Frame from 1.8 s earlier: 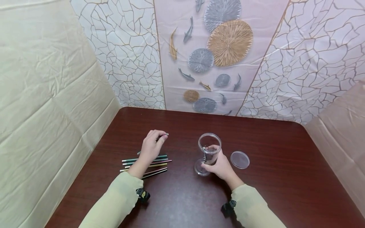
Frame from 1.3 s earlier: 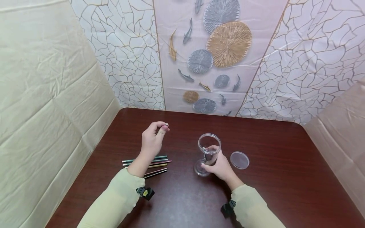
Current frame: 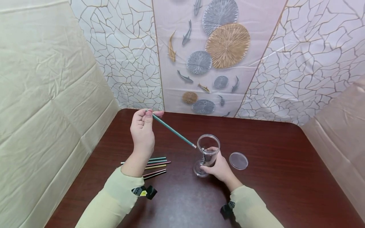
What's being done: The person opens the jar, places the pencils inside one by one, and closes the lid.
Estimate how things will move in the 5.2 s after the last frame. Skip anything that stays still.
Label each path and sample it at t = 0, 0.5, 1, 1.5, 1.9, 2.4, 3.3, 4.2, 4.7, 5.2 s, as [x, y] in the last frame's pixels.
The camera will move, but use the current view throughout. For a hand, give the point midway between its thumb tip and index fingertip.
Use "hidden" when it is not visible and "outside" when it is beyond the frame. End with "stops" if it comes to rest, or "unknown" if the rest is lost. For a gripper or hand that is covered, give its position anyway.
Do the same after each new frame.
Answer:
green pencil: [173, 130] [179, 129] [187, 134] [196, 140] [199, 144] [201, 147] stops
left hand: [155, 111] [161, 112] [175, 119] [185, 126] [191, 131] [198, 137] [202, 141] [180, 146] [168, 150] [163, 154]

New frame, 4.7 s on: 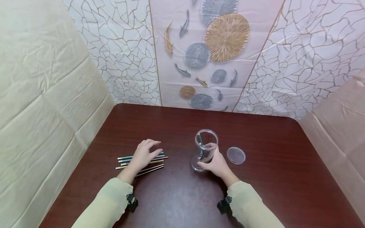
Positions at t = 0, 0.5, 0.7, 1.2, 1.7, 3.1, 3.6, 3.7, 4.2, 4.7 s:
green pencil: [141, 155] [141, 155] [141, 155] [141, 155] [139, 158] [142, 148] [150, 141] [152, 140] [161, 141] [164, 133]
left hand: [165, 146] [160, 150] [160, 151] [161, 155] [160, 157] [160, 139] [164, 132] [165, 132] [167, 127] [161, 118]

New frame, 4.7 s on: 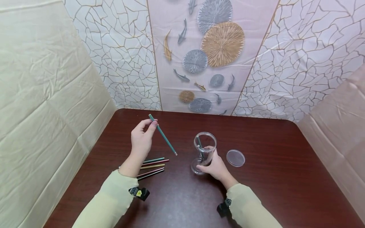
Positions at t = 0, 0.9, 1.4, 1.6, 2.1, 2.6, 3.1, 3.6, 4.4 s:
green pencil: [164, 136] [164, 128] [173, 123] [176, 124] [184, 127] [194, 134] [202, 144] [202, 149] [202, 151]
left hand: [161, 121] [156, 112] [164, 109] [167, 109] [179, 114] [195, 121] [206, 130] [204, 138] [203, 140]

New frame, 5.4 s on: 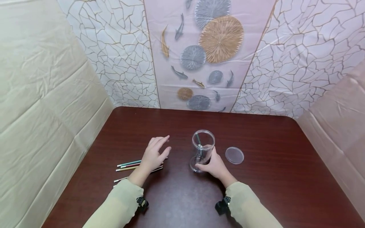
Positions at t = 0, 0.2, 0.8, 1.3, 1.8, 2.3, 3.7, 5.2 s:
green pencil: [140, 161] [140, 161] [140, 161] [140, 161] [140, 161] [140, 161] [142, 151] [164, 138]
left hand: [173, 142] [171, 143] [165, 148] [164, 152] [164, 154] [163, 157] [164, 144] [172, 125]

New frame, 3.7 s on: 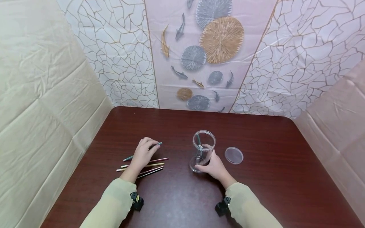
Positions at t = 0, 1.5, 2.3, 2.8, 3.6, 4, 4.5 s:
green pencil: [143, 152] [164, 138] [172, 129] [178, 127] [195, 137] [202, 145] [202, 148]
left hand: [164, 145] [173, 125] [166, 114] [171, 114] [199, 124] [213, 133] [214, 136]

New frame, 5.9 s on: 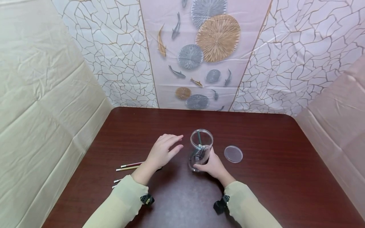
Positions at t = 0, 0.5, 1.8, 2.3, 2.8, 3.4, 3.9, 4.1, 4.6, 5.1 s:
red pencil: [144, 162] [144, 162] [144, 162] [143, 162] [144, 160] [146, 154] [150, 149] [153, 147] [158, 140] [165, 140]
left hand: [186, 141] [176, 145] [167, 157] [166, 157] [166, 157] [167, 150] [167, 143] [168, 140] [169, 131] [171, 127]

